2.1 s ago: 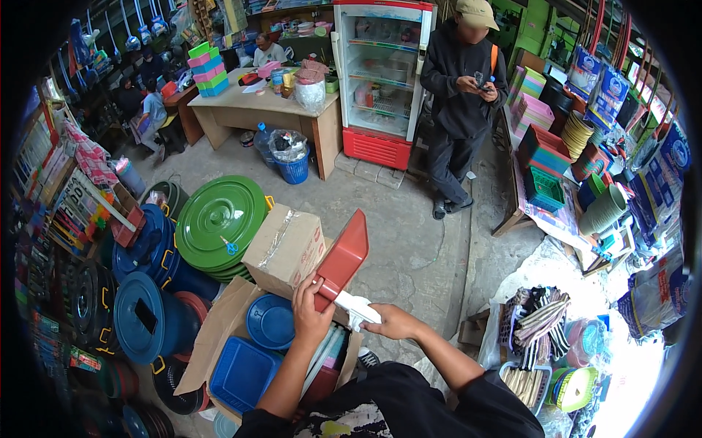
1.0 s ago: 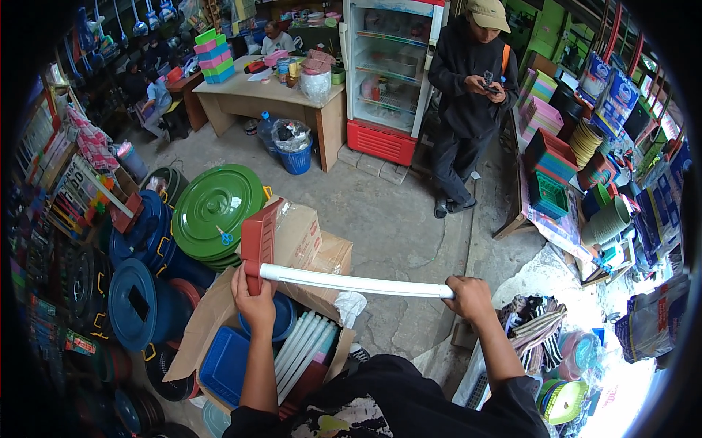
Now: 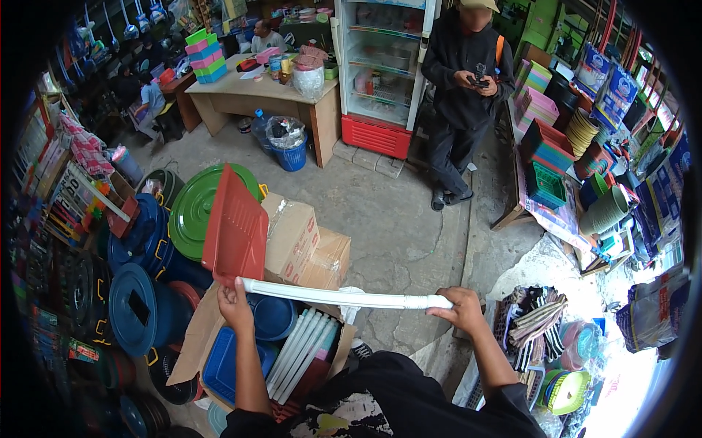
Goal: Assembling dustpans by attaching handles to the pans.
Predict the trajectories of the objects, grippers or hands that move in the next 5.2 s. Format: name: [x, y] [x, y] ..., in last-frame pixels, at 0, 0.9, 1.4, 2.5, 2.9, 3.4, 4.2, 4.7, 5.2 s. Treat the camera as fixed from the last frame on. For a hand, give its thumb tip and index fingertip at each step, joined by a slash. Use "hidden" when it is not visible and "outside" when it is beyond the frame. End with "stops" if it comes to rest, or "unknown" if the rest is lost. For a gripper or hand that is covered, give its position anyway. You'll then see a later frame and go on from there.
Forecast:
red dustpan pan: [236, 228] [266, 214] [339, 218] [328, 237] [232, 282] [222, 401] outside outside outside
white dustpan handle: [346, 299] [363, 307] [386, 318] [369, 328] [328, 341] [287, 372] outside outside hidden
left hand: [237, 283]/[226, 278] [274, 261]/[268, 255] [317, 270]/[304, 264] [313, 296]/[306, 296] [238, 325]/[234, 333] [235, 423]/[234, 429] outside outside unknown
right hand: [428, 313]/[438, 297] [435, 358]/[438, 350] [394, 331]/[402, 327] [373, 340]/[381, 334] [400, 350]/[412, 338] [335, 289]/[343, 292] outside outside unknown

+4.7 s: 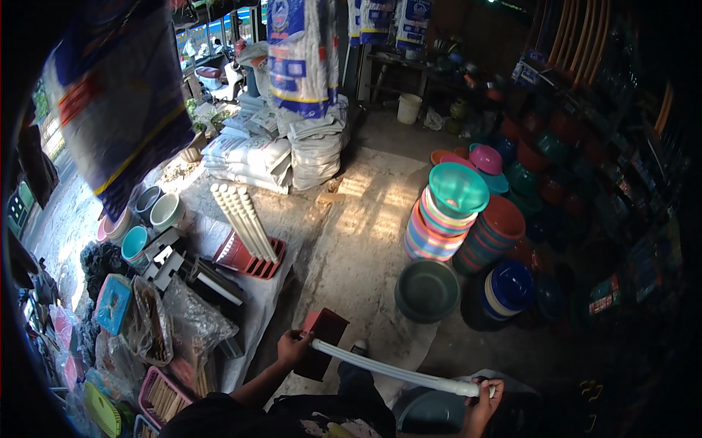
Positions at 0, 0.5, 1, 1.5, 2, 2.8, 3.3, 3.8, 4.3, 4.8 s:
red dustpan pan: [320, 342] [326, 279] [311, 254] [286, 231] [237, 226] [234, 258] stops
white dustpan handle: [397, 373] [414, 236] [366, 144] [295, 112] [232, 149] [218, 202] [222, 206] stops
left hand: [313, 334]/[301, 334] [321, 248]/[312, 255] [297, 212]/[296, 222] [280, 200]/[276, 208] [238, 180]/[221, 173] [238, 212]/[217, 208] [237, 209]/[216, 209] [239, 207]/[217, 207] [245, 200]/[225, 198] [302, 201]/[285, 204]
right hand: [488, 381]/[490, 382] [482, 220]/[489, 216] [394, 123]/[398, 119] [303, 95]/[298, 91] [224, 144]/[216, 143] [203, 208]/[196, 212] [210, 212]/[201, 219] [214, 213]/[201, 220] [214, 201]/[190, 196] [292, 227]/[281, 225]

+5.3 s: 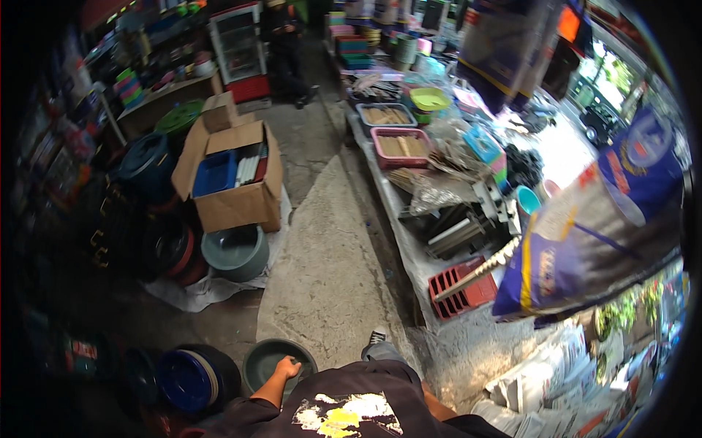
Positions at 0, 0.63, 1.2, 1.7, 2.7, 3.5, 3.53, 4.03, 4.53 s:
large open cardboard box: [233, 175] [233, 175] [233, 175] [233, 175] [224, 177] [221, 144] [222, 144] [222, 150] [224, 161]
left hand: [302, 365]/[293, 359] [287, 314]/[279, 317] [276, 273]/[271, 278] [250, 189]/[249, 193] [268, 197]/[266, 207] [257, 171]/[256, 181] [256, 171]/[255, 182] [260, 172]/[259, 182] [267, 174]/[268, 184]
right hand: [402, 390]/[407, 388] [377, 282]/[381, 285] [364, 227]/[366, 228] [354, 188]/[356, 192] [256, 154]/[262, 160] [252, 107]/[259, 112] [251, 109]/[260, 113] [257, 119]/[269, 123] [260, 152]/[264, 155]

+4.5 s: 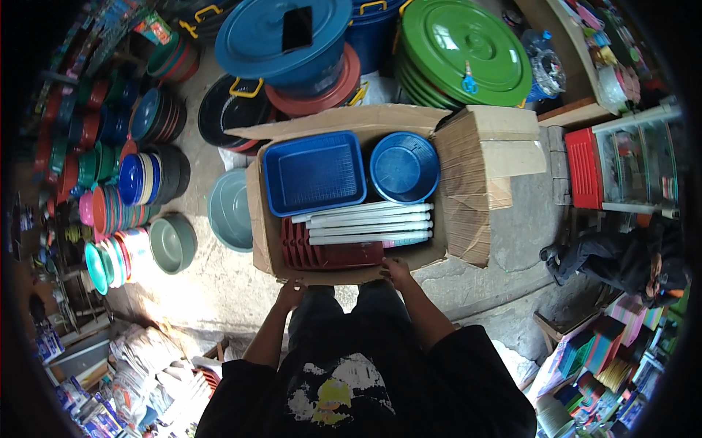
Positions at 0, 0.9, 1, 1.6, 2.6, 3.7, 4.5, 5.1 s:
red dustpan pan: [351, 255] [351, 261] [342, 261] [315, 267] [303, 209] [345, 259] [305, 252] [325, 233]
white dustpan handle: [369, 238] [366, 246] [357, 246] [365, 244] [395, 247] [467, 293] [434, 241] [434, 245]
large open cardboard box: [351, 199] [317, 250] stops
left hand: [307, 285]/[301, 278] [332, 260]/[324, 254] [325, 262]/[317, 256] [290, 277]/[282, 258] [257, 226]/[247, 186] [273, 288]/[269, 237] [234, 228]/[259, 219] [249, 217]/[279, 215]
right hand: [383, 257]/[385, 259] [368, 251]/[363, 242] [363, 251]/[357, 241] [375, 256]/[378, 239] [393, 280]/[410, 265] [443, 287]/[438, 280] [418, 228]/[415, 219] [415, 247]/[423, 238]

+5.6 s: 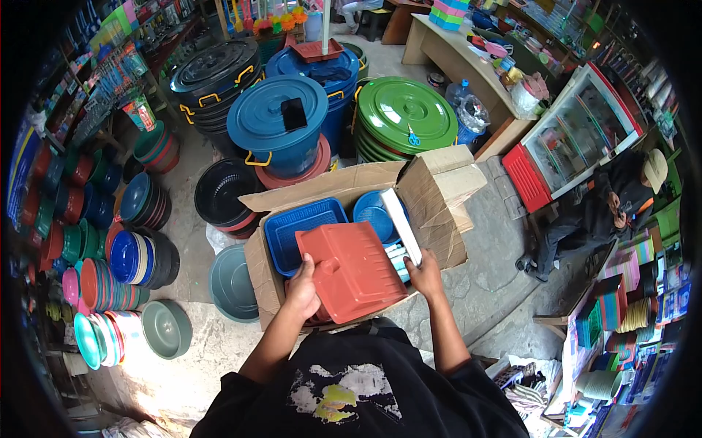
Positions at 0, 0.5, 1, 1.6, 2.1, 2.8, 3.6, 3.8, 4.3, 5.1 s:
red dustpan pan: [349, 269] [330, 255] [346, 278] [338, 284] [317, 247] [311, 241] [315, 246] [314, 244] [296, 231] [283, 238]
white dustpan handle: [408, 239] [363, 287] [376, 289] [394, 286] [384, 293] [397, 296] [359, 295] [356, 294] [380, 292] [376, 277]
left hand: [306, 256]/[325, 252] [323, 269]/[330, 267] [325, 292]/[337, 262] [312, 288]/[305, 264] [304, 270]/[291, 243] [300, 275]/[293, 248] [305, 278]/[299, 249] [306, 276]/[300, 247] [291, 261]/[284, 235] [273, 268]/[253, 258]
right hand: [404, 261]/[410, 254] [367, 296]/[367, 283] [380, 295]/[370, 289] [384, 294]/[383, 267] [372, 298]/[363, 270] [372, 297]/[358, 271] [336, 291]/[341, 285] [336, 288]/[343, 285] [367, 300]/[379, 287] [487, 273]/[475, 274]

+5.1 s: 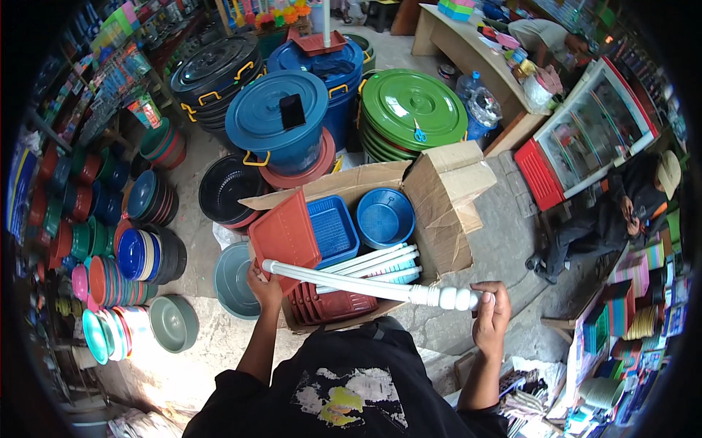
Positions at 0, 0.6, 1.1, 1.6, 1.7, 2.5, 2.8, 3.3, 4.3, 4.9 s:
red dustpan pan: [285, 239] [256, 345] [249, 397] [233, 428] [230, 429] outside outside outside outside outside
white dustpan handle: [371, 288] [324, 304] [254, 365] [195, 399] [189, 399] [117, 412] [112, 437] hidden outside outside
left hand: [274, 269]/[255, 259] [267, 359]/[250, 361] [261, 405]/[260, 409] [239, 435]/[242, 435] [235, 435]/[239, 436] outside outside outside outside outside
right hand: [487, 291]/[475, 291] [397, 220]/[402, 233] [248, 292]/[248, 288] [150, 338]/[158, 339] [143, 340]/[150, 340] [85, 375]/[87, 375] [96, 423]/[95, 422] unknown

